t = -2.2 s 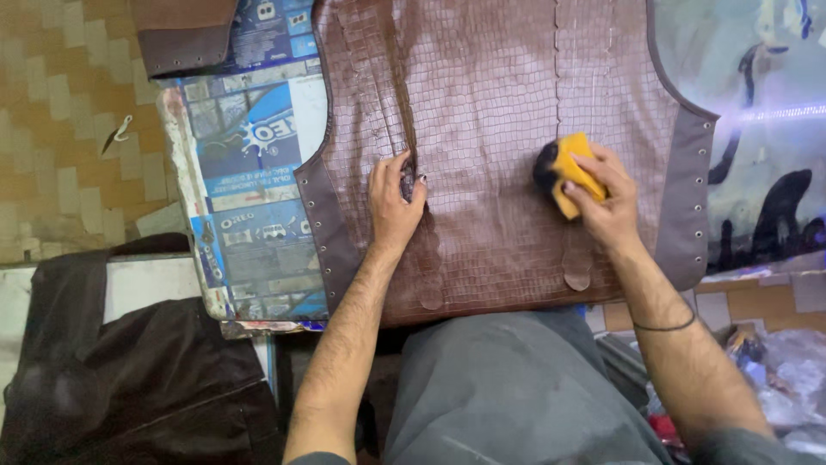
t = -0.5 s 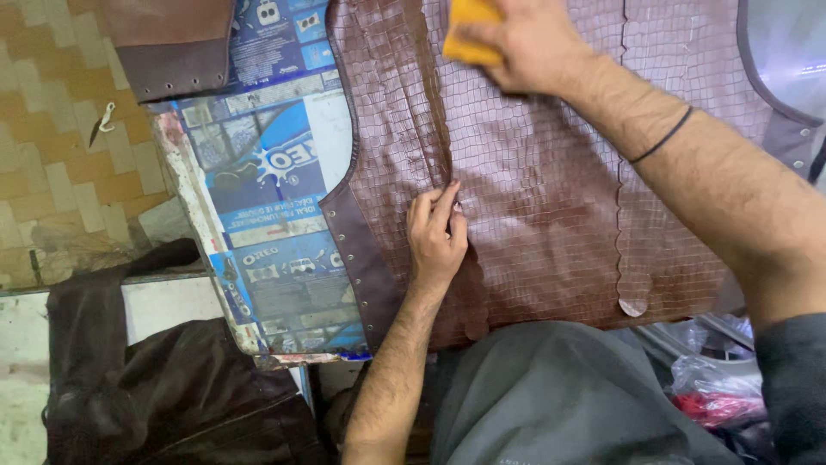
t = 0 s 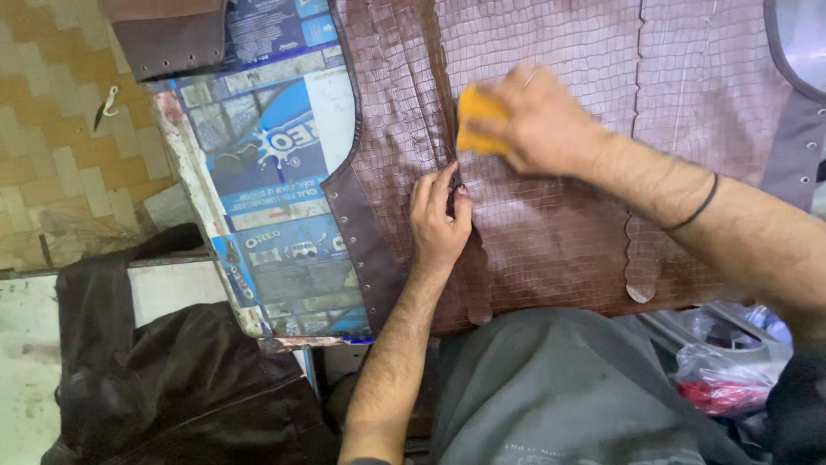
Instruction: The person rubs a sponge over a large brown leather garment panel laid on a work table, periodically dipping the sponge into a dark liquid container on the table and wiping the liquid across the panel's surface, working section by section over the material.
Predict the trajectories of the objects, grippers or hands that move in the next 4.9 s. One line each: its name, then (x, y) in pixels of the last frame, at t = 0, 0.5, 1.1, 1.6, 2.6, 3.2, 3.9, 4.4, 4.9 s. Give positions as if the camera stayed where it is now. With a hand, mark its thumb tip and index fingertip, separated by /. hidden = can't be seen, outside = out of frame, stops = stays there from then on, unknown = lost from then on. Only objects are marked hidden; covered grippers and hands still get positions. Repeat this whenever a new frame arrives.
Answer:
yellow sponge with black-stained face: (480, 120) (625, 113) (515, 225) (568, 266) (548, 226) (559, 239) (574, 255) (543, 149) (525, 124)
brown crocodile-pattern leather garment panel: (555, 103) (551, 102) (551, 127) (549, 142) (555, 131) (562, 114) (560, 93) (553, 90) (548, 68)
left hand: (458, 192)/(453, 164) (470, 189)/(468, 164) (464, 214)/(460, 183) (468, 214)/(474, 196) (473, 203)/(480, 183) (482, 197)/(487, 176) (486, 186)/(486, 169) (481, 203)/(465, 171) (466, 195)/(425, 173)
right hand: (495, 138)/(472, 124) (606, 154)/(596, 128) (551, 225)/(523, 214) (607, 274)/(576, 257) (564, 247)/(541, 231) (587, 251)/(565, 233) (594, 277)/(562, 268) (571, 156)/(550, 137) (539, 156)/(512, 143)

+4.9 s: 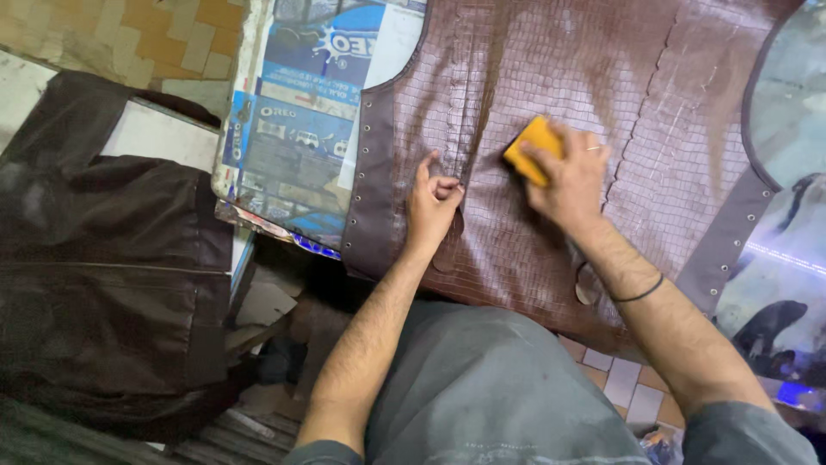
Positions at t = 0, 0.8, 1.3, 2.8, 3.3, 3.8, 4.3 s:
yellow sponge with black-stained face: (533, 150) (478, 227) (525, 213) (461, 258) (525, 241) (546, 278) (465, 249)
brown crocodile-pattern leather garment panel: (568, 116) (574, 103) (576, 99) (558, 120) (557, 135) (563, 147) (572, 146)
left hand: (460, 189)/(437, 154) (460, 190)/(439, 149) (462, 216)/(459, 181) (432, 243)/(425, 200) (449, 281)/(444, 241) (450, 244)/(458, 231) (462, 226)/(481, 222)
right hand: (531, 182)/(517, 159) (498, 227)/(473, 210) (531, 243)/(515, 219) (474, 271)/(458, 248) (517, 252)/(538, 232) (561, 294)/(557, 261) (468, 267)/(460, 246)

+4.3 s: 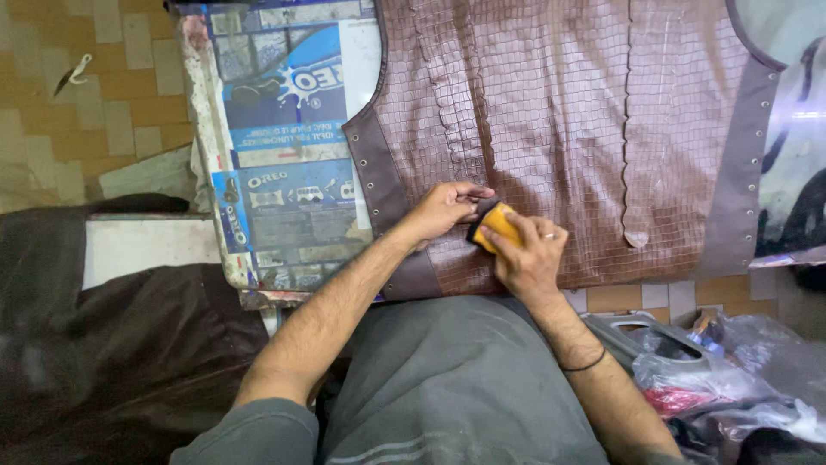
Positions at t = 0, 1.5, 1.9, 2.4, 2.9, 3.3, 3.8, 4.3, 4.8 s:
yellow sponge with black-stained face: (494, 227) (561, 249) (518, 211) (565, 202) (574, 204) (552, 203) (537, 114) (457, 128) (512, 71)
brown crocodile-pattern leather garment panel: (555, 84) (549, 85) (549, 80) (556, 70) (550, 76) (535, 74) (523, 53) (517, 63) (532, 57)
left hand: (476, 205)/(492, 194) (475, 234)/(471, 178) (477, 228)/(460, 162) (449, 254)/(482, 210) (492, 193)/(467, 151) (460, 192)/(453, 152) (435, 154)/(411, 126) (430, 171)/(393, 142) (453, 195)/(444, 159)
right hand: (502, 243)/(489, 227) (545, 255)/(567, 240) (500, 228)/(506, 202) (550, 213)/(570, 192) (590, 211)/(592, 185) (567, 205)/(565, 175) (559, 112)/(542, 87) (473, 142)/(456, 125) (494, 102)/(504, 70)

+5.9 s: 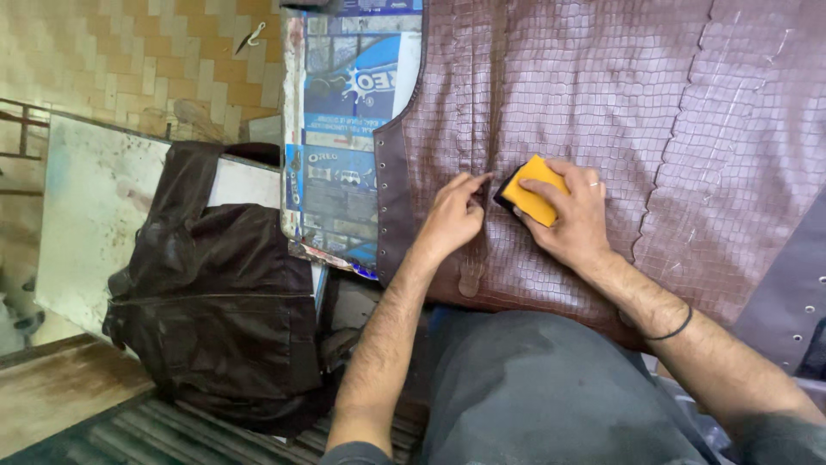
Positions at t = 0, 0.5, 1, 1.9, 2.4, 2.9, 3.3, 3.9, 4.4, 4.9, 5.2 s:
yellow sponge with black-stained face: (530, 190) (487, 278) (496, 258) (640, 213) (643, 214) (658, 224) (664, 225) (659, 299) (668, 222) outside outside
brown crocodile-pattern leather garment panel: (600, 103) (584, 117) (584, 110) (602, 80) (612, 72) (622, 58) (627, 58) (597, 89) (564, 75) (611, 50) (606, 85)
left hand: (473, 204)/(487, 172) (476, 207)/(478, 180) (470, 201)/(480, 179) (488, 107)/(461, 101) (502, 18)/(470, 5) outside outside (490, 28)/outside (440, 9)/outside (463, 141)/(441, 95) (500, 230)/(477, 197)
right hand: (521, 212)/(525, 180) (501, 304)/(478, 282) (494, 286)/(482, 260) (651, 226)/(656, 190) (654, 228)/(658, 188) (665, 229)/(675, 184) (671, 230)/(686, 184) (685, 311)/(680, 272) (681, 232)/(697, 197) outside outside

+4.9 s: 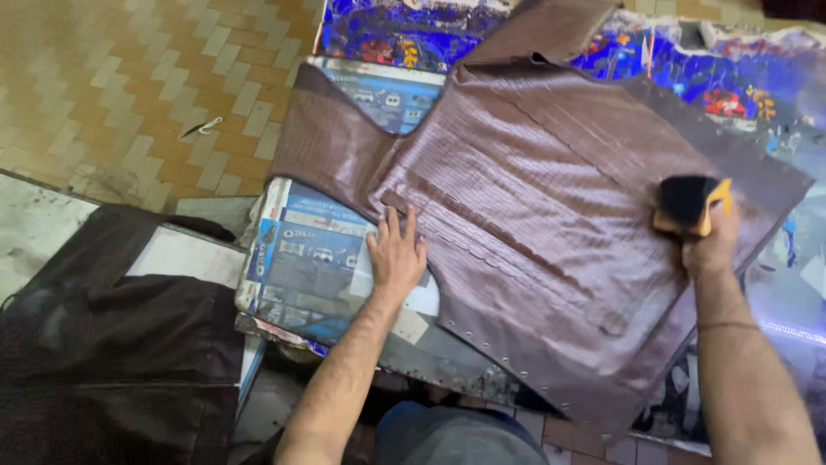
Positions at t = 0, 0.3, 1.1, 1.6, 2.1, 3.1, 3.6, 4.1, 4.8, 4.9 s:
yellow sponge with black-stained face: (690, 205) (696, 195) (669, 402) (683, 405) (651, 380) (657, 348) (619, 325) (586, 321) (562, 305) (564, 309)
brown crocodile-pattern leather garment panel: (529, 194) (527, 216) (532, 224) (520, 227) (526, 220) (533, 225) (532, 223) (536, 222) stops
left hand: (422, 242)/(408, 204) (450, 318)/(432, 288) (591, 316)/(621, 307) (603, 337)/(625, 327) (616, 315)/(637, 290) (559, 309)/(607, 300) (568, 297)/(607, 256) (571, 295)/(609, 259) (523, 282)/(558, 240) (523, 282)/(560, 240)
right hand: (718, 191)/(706, 172) (720, 185)/(717, 172) (704, 427)/(695, 390) (716, 433)/(715, 399) (643, 383)/(675, 377) (634, 344)/(658, 335) (593, 328)/(604, 312) (565, 323)/(577, 310) (542, 308)/(556, 297) (546, 307)/(561, 300)

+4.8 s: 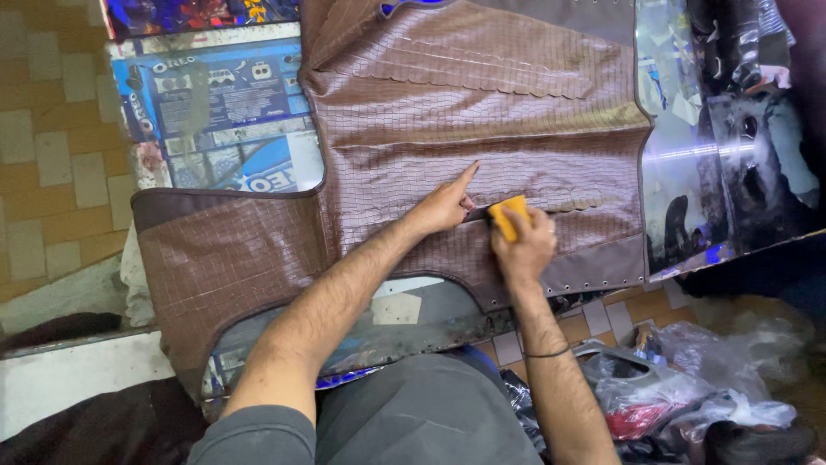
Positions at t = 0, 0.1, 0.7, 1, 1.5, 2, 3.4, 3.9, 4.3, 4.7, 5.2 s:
yellow sponge with black-stained face: (508, 216) (512, 218) (524, 219) (494, 220) (461, 209) (469, 211) (396, 210) (354, 193) (362, 193) (590, 224) (597, 216)
left hand: (465, 211)/(480, 158) (466, 211)/(482, 157) (433, 238)/(464, 214) (428, 214)/(439, 159) (427, 209)/(439, 155) (386, 239)/(409, 209) (341, 202)/(337, 143) (341, 199)/(339, 136) (339, 201)/(340, 142) (338, 228)/(342, 200) (325, 216)/(312, 187)
right hand: (492, 227)/(502, 211) (496, 224)/(507, 211) (511, 223)/(525, 210) (483, 233)/(486, 215) (460, 228)/(450, 217) (469, 223)/(464, 211) (392, 225)/(382, 209) (359, 217)/(346, 208) (369, 224)/(354, 213) (578, 228)/(599, 216) (617, 214)/(623, 192)

